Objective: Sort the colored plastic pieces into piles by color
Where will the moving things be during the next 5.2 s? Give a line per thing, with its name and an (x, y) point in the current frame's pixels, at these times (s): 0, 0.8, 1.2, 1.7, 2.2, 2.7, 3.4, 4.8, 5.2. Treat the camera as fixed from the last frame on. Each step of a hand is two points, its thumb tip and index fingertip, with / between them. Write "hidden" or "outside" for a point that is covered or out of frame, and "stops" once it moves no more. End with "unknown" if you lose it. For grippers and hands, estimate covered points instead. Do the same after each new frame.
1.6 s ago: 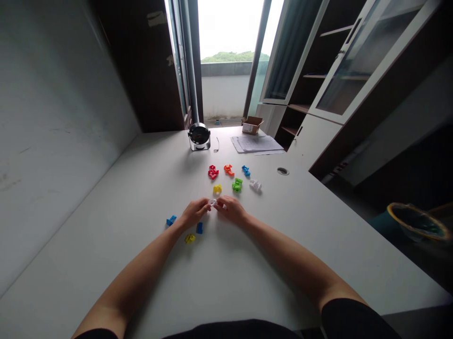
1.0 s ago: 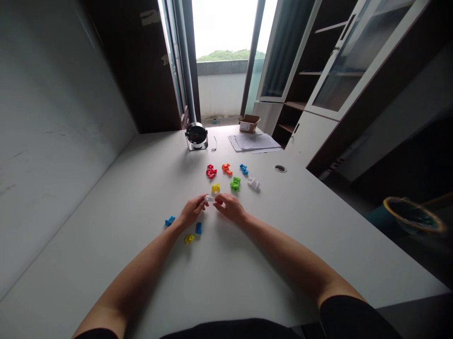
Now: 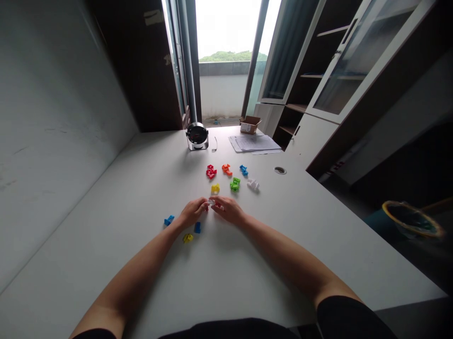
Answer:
white plastic piece: (210, 202) (211, 203) (211, 205) (211, 206) (211, 205) (212, 205) (212, 202) (250, 183) (250, 183)
right hand: (212, 207)/(210, 200) (212, 208)/(209, 200) (212, 208)/(212, 204) (211, 209)/(214, 206) (213, 208)/(215, 207) (212, 211)/(212, 203) (215, 207)/(214, 201) (253, 187)/(256, 182) (245, 185)/(244, 184)

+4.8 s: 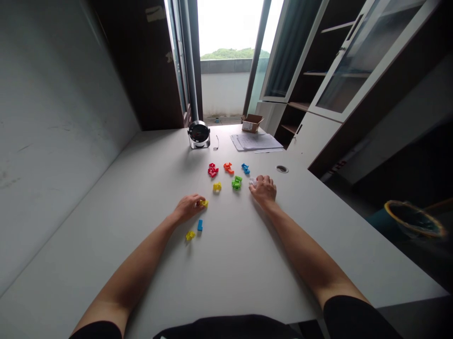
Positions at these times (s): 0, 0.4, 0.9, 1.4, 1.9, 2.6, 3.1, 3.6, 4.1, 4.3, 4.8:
yellow plastic piece: (190, 235) (190, 235) (190, 235) (190, 235) (190, 235) (191, 242) (185, 220) (180, 199) stops
blue plastic piece: (200, 225) (200, 225) (200, 225) (200, 225) (200, 225) (198, 234) (189, 196) stops
left hand: (203, 207)/(206, 203) (205, 205)/(208, 201) (208, 203)/(210, 201) (209, 205)/(210, 203) (204, 201)/(206, 198) (202, 249)/(208, 229) (193, 197)/(193, 196) (202, 200)/(205, 195) (205, 205)/(207, 201) (206, 206)/(209, 203) (207, 203)/(209, 201)
right hand: (254, 185)/(258, 181) (247, 183)/(245, 182) (215, 208)/(211, 199) (216, 207)/(211, 201) (210, 203)/(210, 201) (211, 204)/(210, 201) (213, 202)/(210, 197) (212, 200)/(211, 197) (214, 196)/(212, 198) stops

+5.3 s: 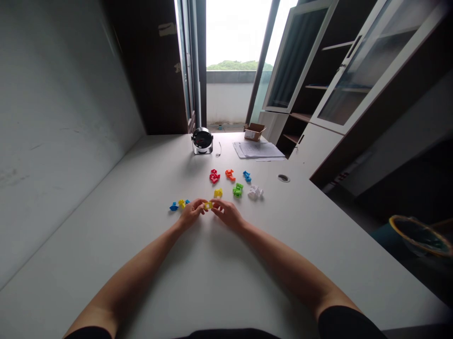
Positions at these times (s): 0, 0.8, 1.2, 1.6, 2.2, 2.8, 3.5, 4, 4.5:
yellow plastic piece: (208, 205) (209, 206) (213, 200) (220, 198) (218, 199) hidden hidden hidden hidden
yellow plastic piece: (181, 202) (181, 202) (181, 202) (185, 202) (189, 201) (196, 206) (202, 211) (206, 209) (206, 208)
left hand: (205, 205)/(208, 204) (206, 205)/(207, 210) (205, 205)/(207, 207) (190, 201)/(192, 198) (189, 204)/(193, 198) (195, 203)/(197, 201) (200, 212)/(204, 208) (204, 209)/(205, 207) (207, 212)/(209, 206)
right hand: (212, 209)/(210, 203) (211, 212)/(209, 205) (217, 205)/(215, 199) (222, 202)/(222, 196) (221, 201)/(221, 202) (216, 207)/(215, 209) (215, 208)/(214, 209) (210, 216)/(208, 210) (213, 211)/(211, 211)

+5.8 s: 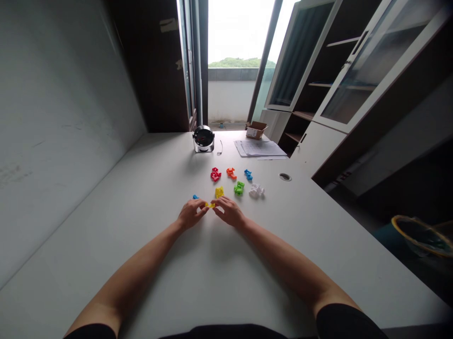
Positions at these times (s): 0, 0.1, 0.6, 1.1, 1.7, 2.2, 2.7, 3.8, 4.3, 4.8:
yellow plastic piece: (210, 205) (210, 206) (209, 204) (209, 205) (209, 205) (211, 206) (215, 195) stops
blue plastic piece: (195, 197) (195, 197) (195, 197) (195, 197) (195, 197) (195, 197) (194, 203) (204, 203) (210, 205) (211, 206)
left hand: (209, 208)/(208, 209) (209, 208)/(208, 210) (208, 209)/(209, 199) (208, 210)/(211, 200) (210, 211)/(211, 203) (208, 206)/(209, 211) (200, 200)/(202, 200) (202, 206)/(204, 203) (208, 208)/(209, 203) (206, 206)/(208, 205)
right hand: (215, 208)/(211, 205) (215, 207)/(211, 205) (214, 208)/(213, 206) (215, 207)/(217, 211) (215, 206)/(214, 206) (214, 209)/(212, 206) (219, 199)/(219, 198) (214, 207)/(212, 205) stops

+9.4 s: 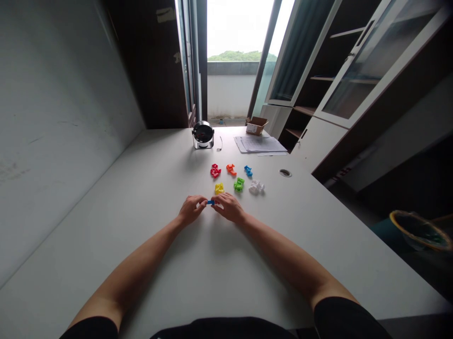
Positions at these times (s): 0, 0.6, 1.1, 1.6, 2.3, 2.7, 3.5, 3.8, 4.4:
blue plastic piece: (210, 202) (211, 202) (252, 169) (252, 173) stops
blue plastic piece: hidden hidden hidden (193, 202) (195, 204) (201, 209) (205, 206) (208, 205) (207, 202)
left hand: (207, 202)/(208, 205) (208, 203)/(207, 207) (194, 197)/(196, 195) (196, 201)/(198, 196) (200, 201)/(199, 196) (201, 206)/(203, 201) (205, 211)/(209, 207) (206, 207)/(208, 203) (208, 204)/(208, 202)
right hand: (213, 206)/(212, 202) (213, 206)/(211, 202) (255, 170)/(255, 169) (255, 172)/(257, 173) (224, 188)/(221, 189) (213, 203)/(212, 204) (210, 206)/(211, 207) (210, 206)/(213, 207) (212, 202)/(216, 206)

